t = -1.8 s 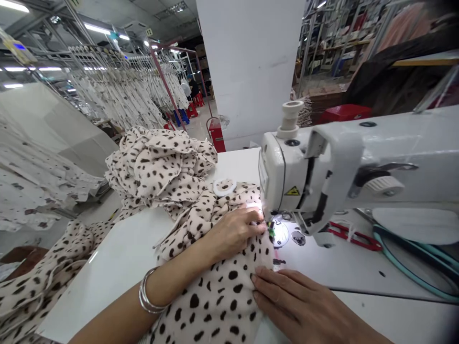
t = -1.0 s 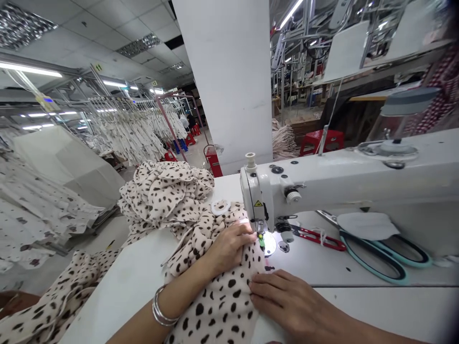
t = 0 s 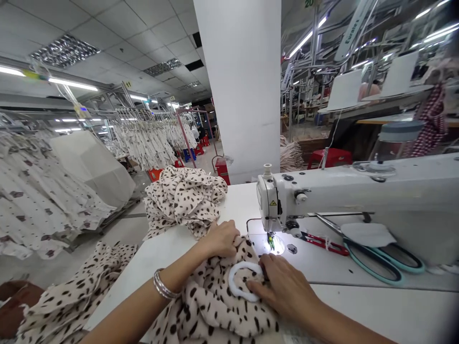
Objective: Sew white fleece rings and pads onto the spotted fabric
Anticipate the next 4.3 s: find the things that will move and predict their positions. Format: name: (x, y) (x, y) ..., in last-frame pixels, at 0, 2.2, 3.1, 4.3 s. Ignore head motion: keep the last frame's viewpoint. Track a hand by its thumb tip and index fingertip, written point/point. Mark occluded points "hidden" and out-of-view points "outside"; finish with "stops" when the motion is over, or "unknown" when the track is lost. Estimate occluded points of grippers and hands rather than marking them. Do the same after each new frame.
spotted fabric piece with white fleece rings: (219, 291) (304, 303) outside outside
left hand: (232, 248)/(233, 247) (270, 246)/(276, 252) (290, 265)/(294, 284) (245, 343)/outside

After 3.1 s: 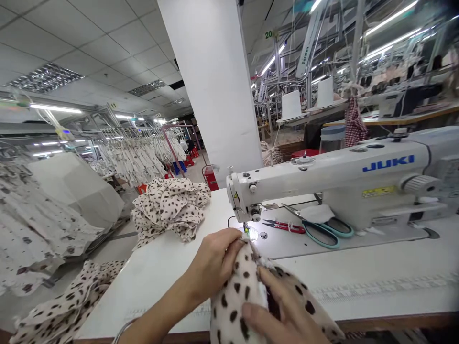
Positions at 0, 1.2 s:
spotted fabric piece with white fleece rings: (255, 296) outside
left hand: (239, 237)/(243, 251) (205, 294)/(210, 300)
right hand: (254, 292)/(250, 266) outside/(253, 327)

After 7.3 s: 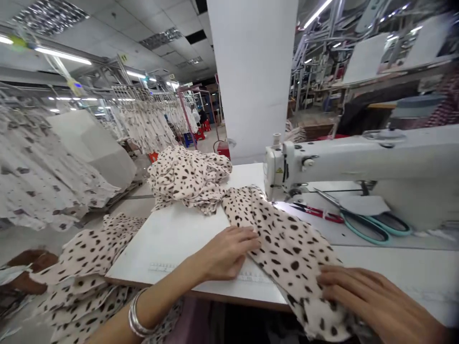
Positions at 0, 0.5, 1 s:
spotted fabric piece: (287, 250) (287, 244) (228, 231)
left hand: (242, 256)/(262, 253) (241, 240)/(254, 233) (191, 151)/(190, 153)

